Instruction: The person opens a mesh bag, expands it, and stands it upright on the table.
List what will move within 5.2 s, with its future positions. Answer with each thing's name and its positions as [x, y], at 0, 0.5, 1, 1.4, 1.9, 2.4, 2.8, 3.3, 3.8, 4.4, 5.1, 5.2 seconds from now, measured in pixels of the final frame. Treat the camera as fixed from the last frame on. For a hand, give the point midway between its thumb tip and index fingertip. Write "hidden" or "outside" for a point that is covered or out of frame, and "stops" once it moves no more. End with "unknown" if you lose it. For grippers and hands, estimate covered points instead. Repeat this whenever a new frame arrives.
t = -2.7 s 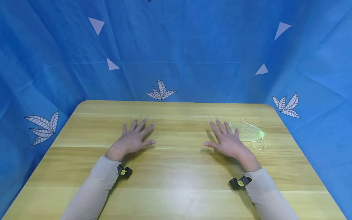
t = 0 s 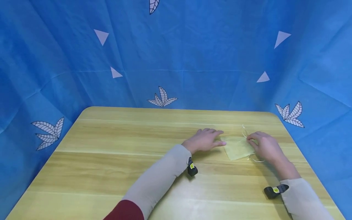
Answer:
sheer green mesh drawstring bag: [240, 147] [231, 151] [233, 151] [236, 151] [236, 153] [236, 152] [232, 150] [218, 148] [205, 148] [193, 148] [184, 153] [183, 154]
left hand: [226, 137] [226, 138] [224, 141] [226, 146] [227, 148] [227, 140] [223, 138] [213, 137] [203, 134] [191, 134] [182, 139] [181, 139]
right hand: [247, 140] [237, 139] [238, 138] [242, 137] [240, 142] [238, 138] [233, 135] [225, 132] [213, 134] [201, 134] [191, 139] [190, 139]

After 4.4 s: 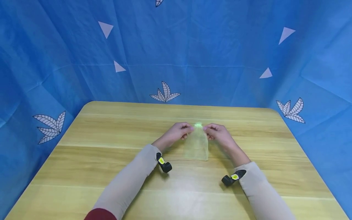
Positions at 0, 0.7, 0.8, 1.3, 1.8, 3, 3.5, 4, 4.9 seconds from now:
sheer green mesh drawstring bag: [197, 143] [188, 148] [187, 149] [186, 152] [186, 153] [188, 152] [188, 150] [188, 149] [188, 145]
left hand: [195, 129] [185, 134] [185, 134] [186, 136] [186, 137] [185, 136] [184, 134] [183, 133] [181, 130]
right hand: [204, 130] [195, 134] [194, 135] [193, 137] [193, 137] [195, 135] [196, 134] [196, 133] [199, 130]

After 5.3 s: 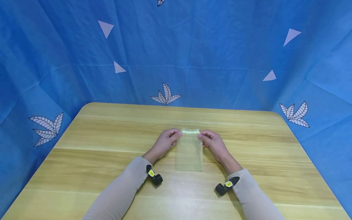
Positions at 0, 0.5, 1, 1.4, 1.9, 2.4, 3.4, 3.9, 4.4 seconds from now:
sheer green mesh drawstring bag: [189, 150] [189, 149] [188, 149] [188, 149] [186, 149] [187, 149] [181, 154] [180, 154] [183, 152]

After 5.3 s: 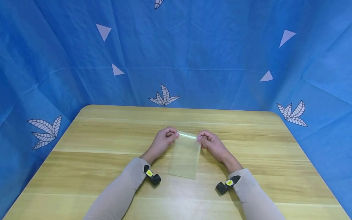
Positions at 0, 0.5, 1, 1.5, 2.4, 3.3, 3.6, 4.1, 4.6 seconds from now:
sheer green mesh drawstring bag: [185, 155] [185, 154] [187, 153] [186, 150] [188, 148] [188, 143] [187, 139] [183, 134] [186, 131]
left hand: [180, 134] [178, 133] [179, 133] [178, 131] [178, 130] [180, 134] [178, 131] [174, 127] [176, 127]
right hand: [198, 138] [200, 135] [201, 134] [201, 130] [201, 134] [203, 131] [200, 135] [197, 142] [198, 138]

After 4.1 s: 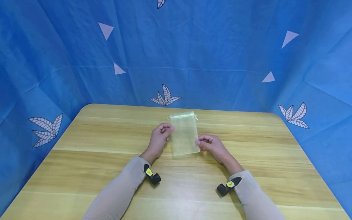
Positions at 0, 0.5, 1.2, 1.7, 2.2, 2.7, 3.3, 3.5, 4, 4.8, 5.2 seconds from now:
sheer green mesh drawstring bag: [184, 134] [187, 131] [192, 133] [191, 131] [191, 131] [191, 129] [191, 127] [189, 127] [189, 133] [184, 138] [183, 140]
left hand: [175, 127] [177, 128] [186, 139] [184, 136] [183, 133] [181, 128] [180, 124] [180, 124] [178, 123] stops
right hand: [197, 142] [199, 139] [204, 133] [202, 134] [203, 134] [204, 129] [205, 127] [204, 126] [205, 127] [203, 128] [201, 131]

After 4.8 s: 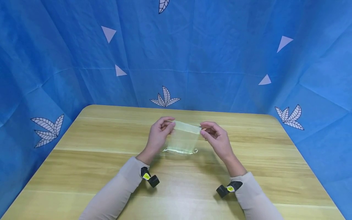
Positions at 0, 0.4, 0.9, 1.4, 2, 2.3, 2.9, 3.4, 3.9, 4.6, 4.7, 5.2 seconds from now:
sheer green mesh drawstring bag: [183, 138] [183, 140] [191, 139] [187, 143] [191, 143] [189, 141] [189, 138] [189, 138] [189, 139] [185, 145] [185, 147] [185, 149]
left hand: [176, 121] [177, 123] [180, 124] [180, 126] [181, 128] [181, 128] [181, 128] [181, 129] [182, 128] [186, 134] [186, 135] [189, 136]
right hand: [202, 128] [201, 131] [204, 128] [201, 129] [204, 127] [203, 128] [202, 130] [201, 130] [200, 132] [195, 135] stops

